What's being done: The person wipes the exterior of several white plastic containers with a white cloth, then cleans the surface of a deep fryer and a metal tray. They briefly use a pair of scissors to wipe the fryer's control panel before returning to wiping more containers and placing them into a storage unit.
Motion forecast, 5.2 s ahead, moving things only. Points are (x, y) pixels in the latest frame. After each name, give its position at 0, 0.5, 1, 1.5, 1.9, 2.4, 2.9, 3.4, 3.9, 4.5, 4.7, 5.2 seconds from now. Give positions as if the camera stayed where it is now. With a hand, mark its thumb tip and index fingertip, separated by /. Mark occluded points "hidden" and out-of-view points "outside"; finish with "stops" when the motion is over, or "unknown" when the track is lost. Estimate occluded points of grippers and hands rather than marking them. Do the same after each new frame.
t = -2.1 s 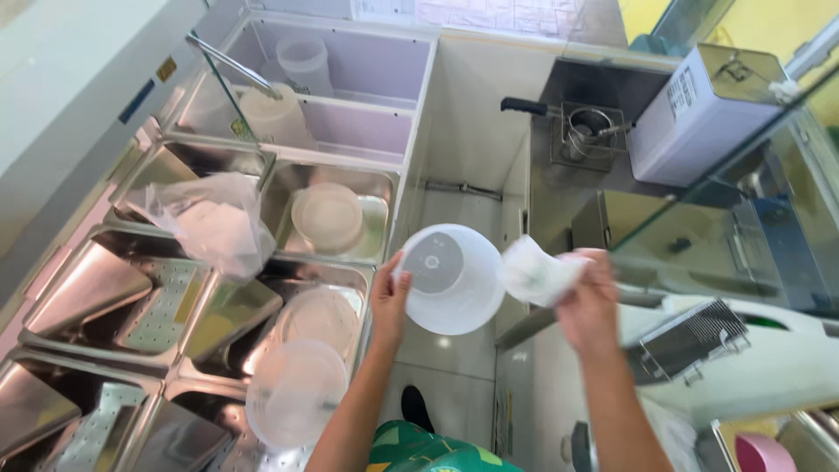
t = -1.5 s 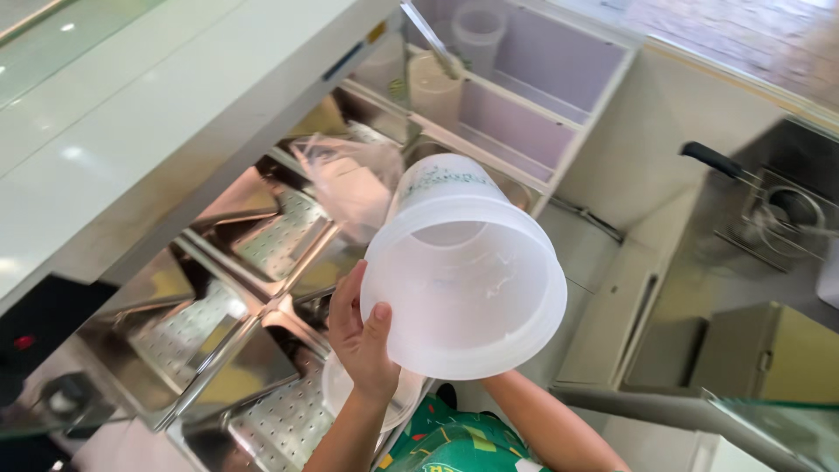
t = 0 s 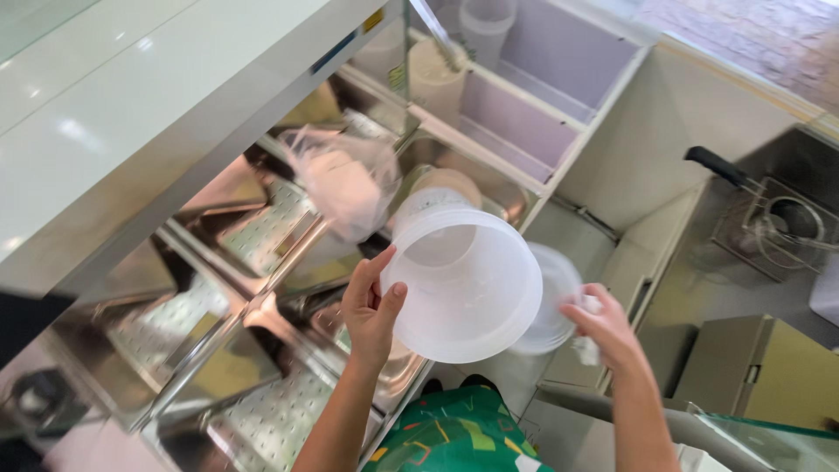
translucent white plastic container: (456, 275) (596, 167) (605, 63) (533, 123) (563, 82) (563, 82) (563, 82) hidden hidden hidden hidden hidden
round translucent plastic lid: (543, 299) (657, 137) (613, 53) (535, 117) (563, 77) (563, 77) (563, 77) hidden hidden hidden hidden hidden
white wiping cloth: (587, 334) (681, 224) (629, 128) (613, 247) (670, 209) (648, 306) (778, 326) (767, 350) (786, 362) outside outside outside
left hand: (406, 284)/(394, 252) (530, 175)/(526, 156) (566, 92)/(538, 75) (520, 142)/(492, 149) (634, 188)/(631, 186) (670, 298)/(670, 304) (702, 289)/(703, 296) (754, 348)/(767, 348) (770, 380)/(800, 370) outside (837, 452)/outside outside
right hand: (559, 308)/(566, 297) (634, 214)/(662, 190) (633, 85)/(625, 85) (638, 226)/(619, 232) (700, 210)/(689, 200) (690, 300)/(687, 308) (785, 322)/(785, 325) (750, 375)/(754, 388) (742, 394)/(754, 407) (730, 400)/(740, 412) (738, 400)/(749, 411) (737, 417)/(749, 425)

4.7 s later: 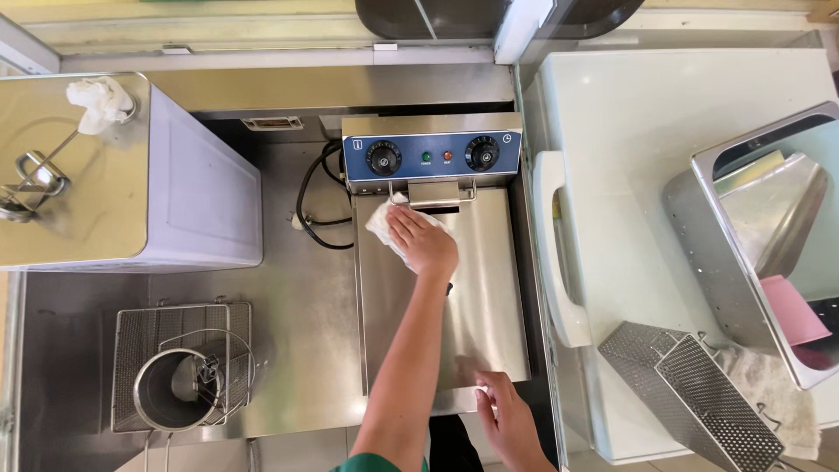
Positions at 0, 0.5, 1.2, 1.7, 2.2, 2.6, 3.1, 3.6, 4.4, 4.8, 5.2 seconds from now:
white wiping cloth: (396, 226) (467, 224) (504, 263) (432, 361) (471, 288) (468, 216) (382, 136) (468, 134) (401, 218) (424, 179) (372, 291)
left hand: (437, 227)/(402, 207) (493, 243)/(486, 208) (510, 296)/(527, 265) (430, 394)/(452, 358) (484, 320)/(486, 285) (464, 230)/(473, 208) (398, 149)/(393, 117) (454, 160)/(484, 151) (409, 235)/(423, 214) (434, 211)/(443, 188) (365, 313)/(372, 285)
right hand: (478, 391)/(482, 375) (499, 390)/(499, 375) (508, 394)/(507, 378) (507, 403)/(504, 387) (502, 402)/(499, 387) (496, 400)/(495, 387) (482, 386)/(480, 375) (459, 379)/(458, 367) (450, 388)/(445, 376) (464, 375)/(462, 363) (434, 344)/(432, 335)

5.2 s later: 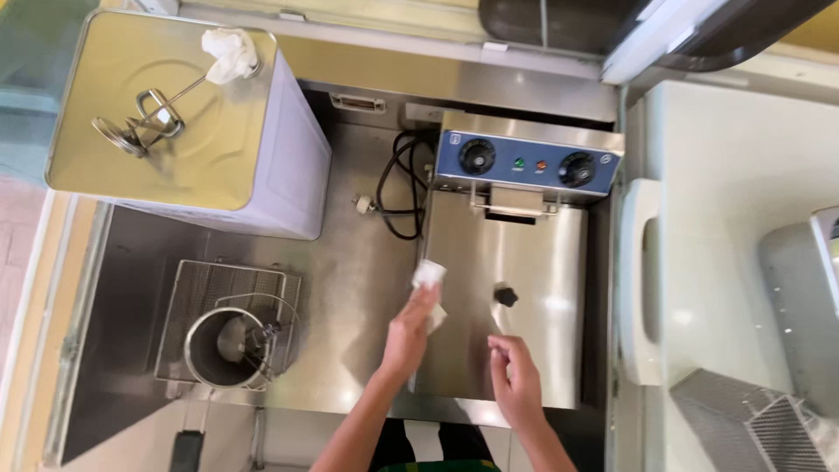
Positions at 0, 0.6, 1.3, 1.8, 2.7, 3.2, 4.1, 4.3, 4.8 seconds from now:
white wiping cloth: (427, 291) (374, 214) (418, 163) (425, 162) (431, 161) (406, 174) (404, 285) (339, 395) (442, 350)
black power cord with plug: (399, 186) (403, 185) (388, 172) (396, 172) (404, 173) (388, 188) (365, 180) stops
left hand: (418, 313)/(428, 285) (368, 211)/(366, 214) (421, 150)/(422, 152) (426, 148)/(425, 148) (433, 143)/(429, 145) (401, 150)/(394, 149) (352, 233)/(358, 230) (362, 248)/(365, 245) (396, 338)/(393, 327)
right hand: (491, 354)/(489, 344) (432, 297)/(430, 287) (459, 151)/(472, 130) (460, 154)/(473, 135) (463, 154)/(477, 134) (451, 152)/(463, 133) (393, 292)/(393, 278) (366, 398)/(340, 384) (452, 345)/(466, 326)

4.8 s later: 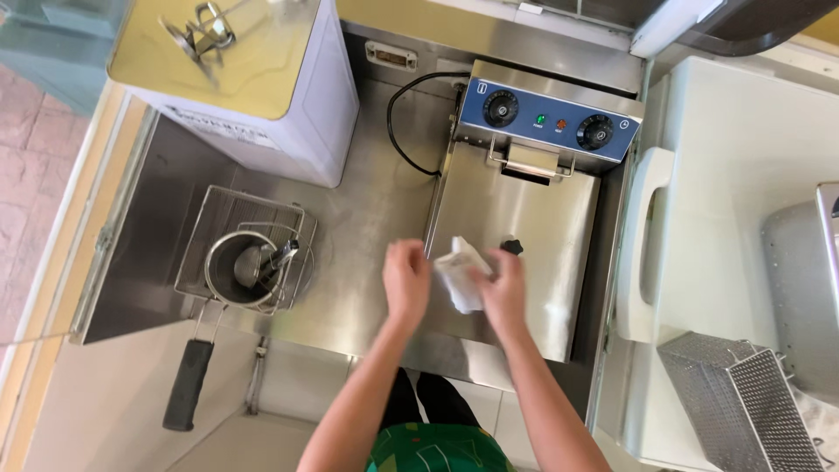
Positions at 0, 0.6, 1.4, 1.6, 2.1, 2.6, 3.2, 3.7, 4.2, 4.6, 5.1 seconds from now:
white wiping cloth: (461, 273) (425, 236) (446, 222) (442, 301) outside outside outside (365, 410) (446, 376) (442, 375) (417, 357)
steel fryer lid with black knob: (509, 249) (510, 251) (508, 335) (510, 328) outside outside outside (336, 407) (418, 381) (413, 373) (418, 343)
cream cabinet door: hidden hidden hidden hidden outside outside (402, 428) (395, 454) (378, 448) stops
left hand: (423, 257)/(421, 247) (415, 241)/(414, 230) (440, 229)/(432, 222) (432, 303)/(428, 295) outside outside outside (358, 416)/(353, 413) (436, 378)/(435, 375) (437, 376)/(433, 373) (410, 359)/(404, 355)
right hand: (471, 268)/(486, 254) (509, 258)/(513, 241) (510, 352)/(518, 334) (517, 349)/(528, 331) outside/(391, 465) outside/(357, 454) (421, 405)/(402, 378) (448, 429)/(423, 420) (453, 379)/(436, 356) (454, 369)/(441, 353) (434, 378)/(425, 373)

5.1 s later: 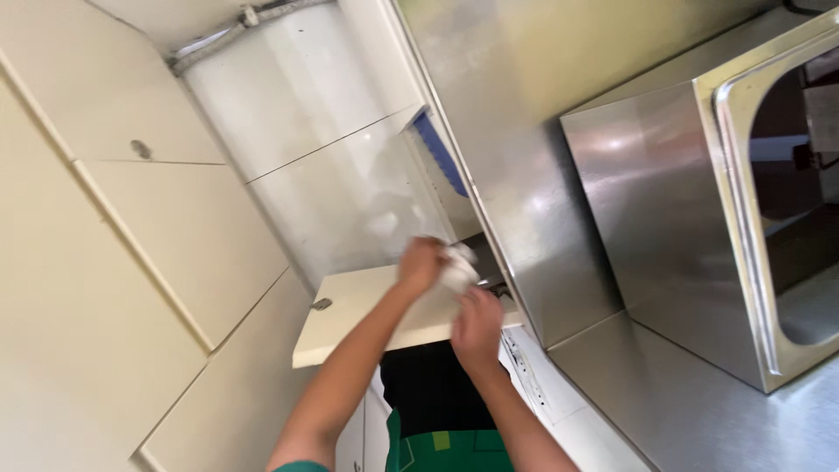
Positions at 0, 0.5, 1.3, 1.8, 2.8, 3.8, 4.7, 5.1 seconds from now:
white wiping cloth: (458, 267) (376, 310) (346, 391) outside (640, 360) (547, 344) (709, 21) outside
cream cabinet door: (393, 315) (392, 382) outside outside hidden hidden hidden hidden
left hand: (451, 261)/(447, 250) (365, 312)/(357, 298) (332, 401)/(333, 392) outside/(409, 455) (645, 387)/(661, 375) (528, 375)/(564, 362) (693, 83)/(702, 29) (812, 54)/outside
right hand: (463, 311)/(461, 296) (438, 321)/(446, 310) (392, 384)/(386, 367) outside outside (630, 464)/(677, 459) (691, 282)/(723, 279) (660, 348)/(683, 354)

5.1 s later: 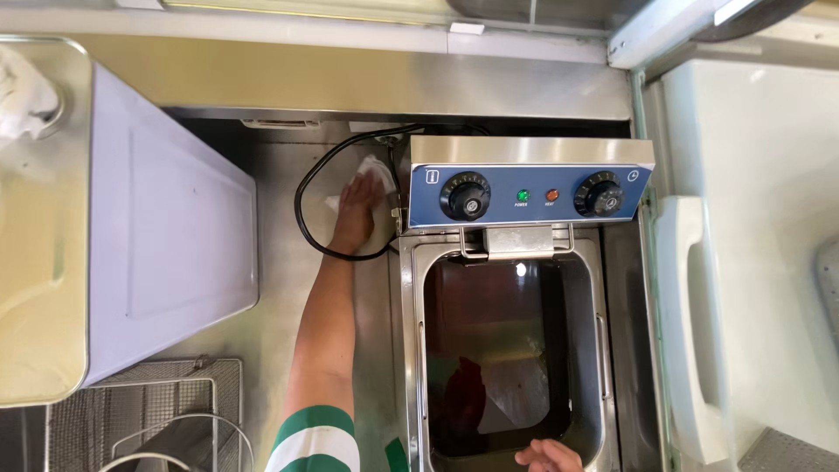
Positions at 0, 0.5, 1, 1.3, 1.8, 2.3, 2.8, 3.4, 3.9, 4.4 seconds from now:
white wiping cloth: (368, 181) (375, 315) (345, 431) (458, 277) (470, 213) outside outside outside outside outside
left hand: (364, 206)/(378, 181) (370, 347)/(394, 325) (337, 435)/(330, 429) (444, 267)/(427, 252) (475, 210)/(443, 198) outside outside outside outside outside
right hand: (534, 452)/(544, 431) (511, 463)/(524, 440) outside outside outside outside outside outside outside outside

